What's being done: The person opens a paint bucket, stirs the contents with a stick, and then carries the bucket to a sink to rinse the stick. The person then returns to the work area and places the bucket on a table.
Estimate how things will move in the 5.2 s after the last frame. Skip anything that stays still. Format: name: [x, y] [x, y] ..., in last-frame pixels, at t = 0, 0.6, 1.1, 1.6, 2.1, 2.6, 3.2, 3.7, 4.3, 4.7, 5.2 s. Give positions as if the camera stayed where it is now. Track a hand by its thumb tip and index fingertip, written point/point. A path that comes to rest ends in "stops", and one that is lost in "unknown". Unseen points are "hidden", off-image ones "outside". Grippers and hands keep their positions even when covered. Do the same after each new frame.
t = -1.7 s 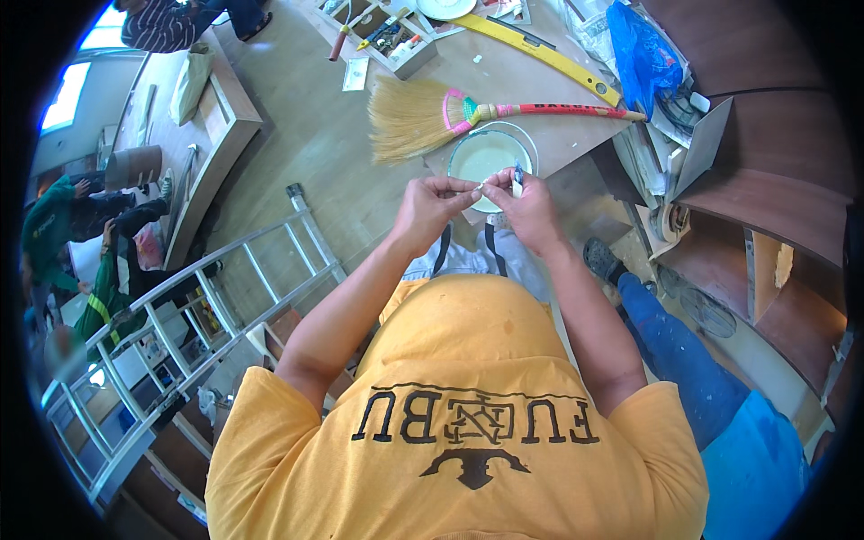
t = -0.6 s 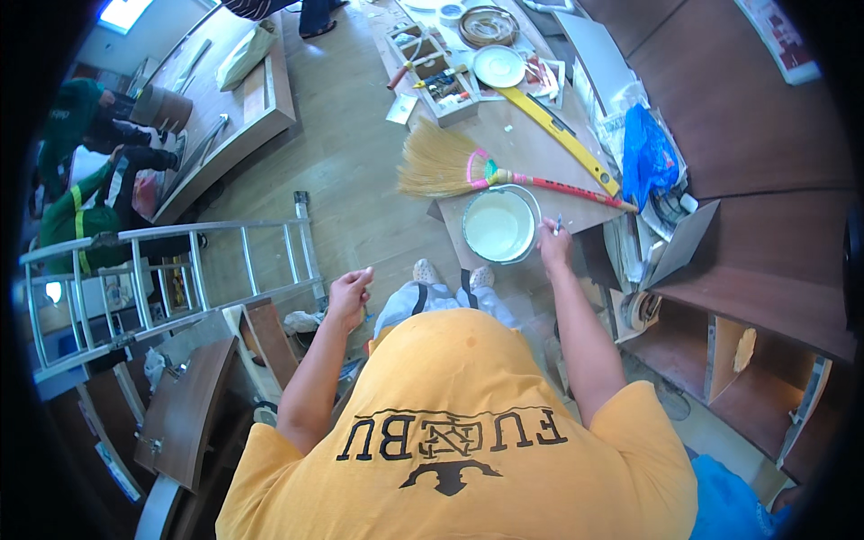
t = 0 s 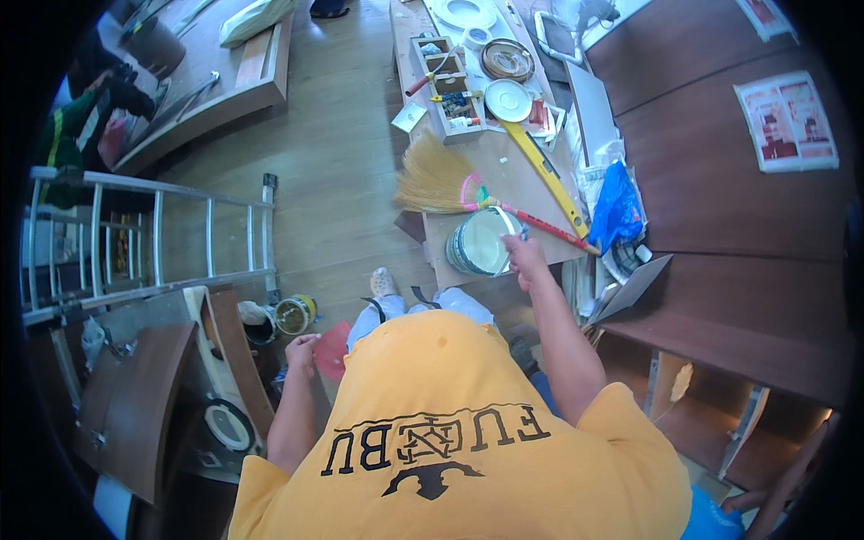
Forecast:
green paint bucket with white handle: [482, 243] [513, 156] [521, 144] [524, 148] [524, 148] [524, 148] hidden hidden hidden hidden hidden
small hand tool with yellowish handle: [524, 235] [543, 144] [535, 141] [496, 205] [481, 244] [467, 280] [274, 357] [208, 388] hidden hidden hidden
left hand: [320, 334]/[316, 337] [361, 353]/[358, 357] [390, 390]/[388, 396] [724, 291]/[731, 261] [642, 338]/[631, 325] [410, 464]/[409, 470] [429, 449]/[429, 449] [456, 453]/[458, 450] [447, 492]/[455, 490] [467, 524]/[474, 512] [498, 481]/[501, 477]
right hand: [501, 235]/[507, 241] [526, 152]/[535, 155] [525, 144]/[528, 140] [492, 211]/[486, 199] [494, 235]/[493, 223] [466, 292]/[462, 282] [281, 361]/[269, 355] [237, 392]/[211, 391] [365, 339]/[361, 335] [353, 450]/[353, 446] [347, 488]/[346, 486]

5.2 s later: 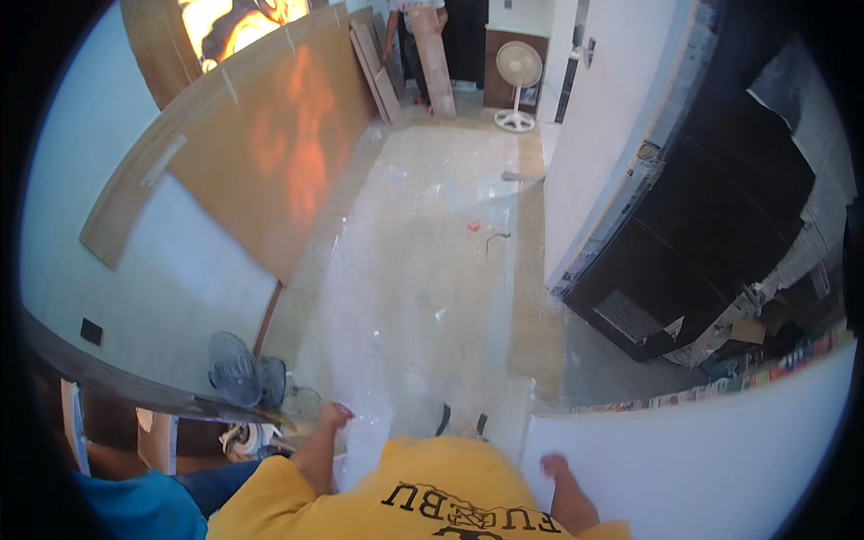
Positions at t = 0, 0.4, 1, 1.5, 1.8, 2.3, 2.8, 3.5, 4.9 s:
left hand: [353, 420]/[348, 420] [364, 346]/[369, 340] [587, 294]/[582, 289] [694, 368]/[692, 366] [746, 362]/[744, 364] [743, 435]/[741, 443] [722, 520]/[715, 515] [693, 500]/[686, 504] [709, 479]/[704, 487]
right hand: [539, 471]/[540, 469] [560, 335]/[561, 330] [630, 361]/[633, 358] [656, 382]/[658, 385] [676, 403]/[674, 409] [688, 432]/[685, 438] [698, 471]/[694, 473] [691, 497]/[693, 494] [586, 297]/[590, 294]

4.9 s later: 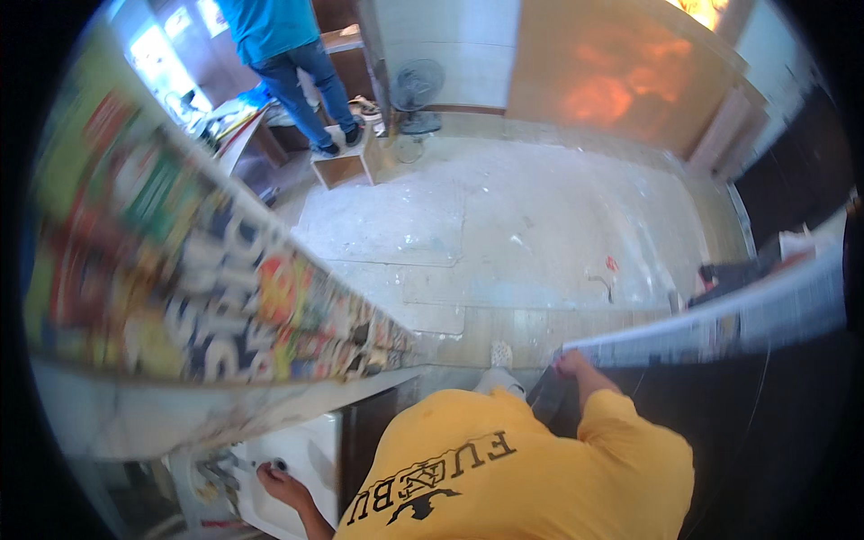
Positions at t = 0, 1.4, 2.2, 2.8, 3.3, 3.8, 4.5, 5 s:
left hand: [271, 470]/[265, 463] [361, 248]/[363, 255] [332, 244]/[335, 250] [253, 236]/[257, 243] [217, 255]/[223, 255] [179, 250]/[182, 255] [177, 189]/[179, 195] [190, 183]/[192, 185]
right hand: [554, 365]/[559, 372] [482, 148]/[481, 148] [384, 148]/[386, 146] [275, 156]/[276, 155] [244, 174]/[250, 177] [190, 148]/[190, 147] [211, 135]/[211, 132] [207, 134]/[208, 133]

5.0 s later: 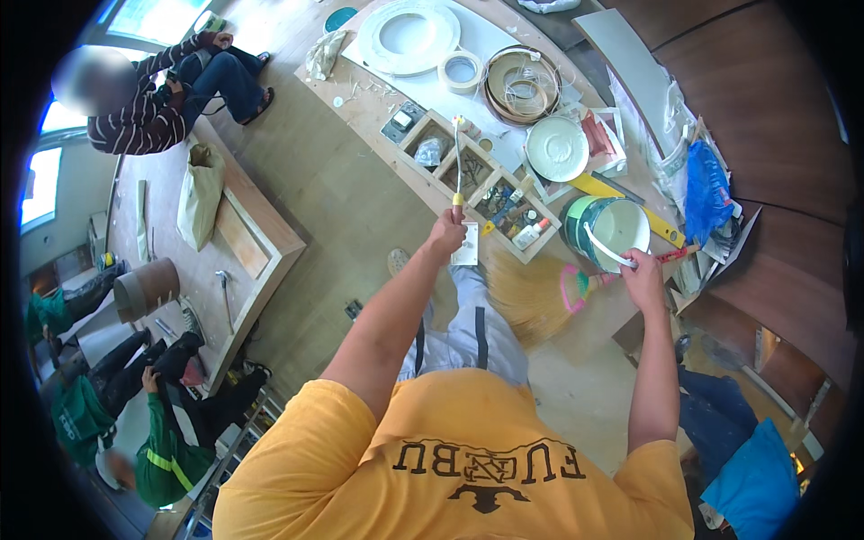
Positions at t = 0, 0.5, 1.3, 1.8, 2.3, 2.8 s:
green paint bucket with white handle: [607, 232] [617, 248] [345, 398] [275, 447] [300, 391] [366, 301]
small paint roller with red and yellow handle: [459, 182] [325, 263] [261, 514] [242, 507] [239, 405] [328, 309]
left hand: [468, 227]/[464, 218] [376, 296]/[363, 313] [303, 497]/[326, 493] [297, 489]/[327, 491] [310, 451]/[313, 442] outside
right hand: [624, 264]/[625, 259] [648, 243]/[653, 238] [315, 417]/[317, 404] [267, 470]/[266, 457] [273, 400]/[287, 392] [363, 314]/[370, 308]

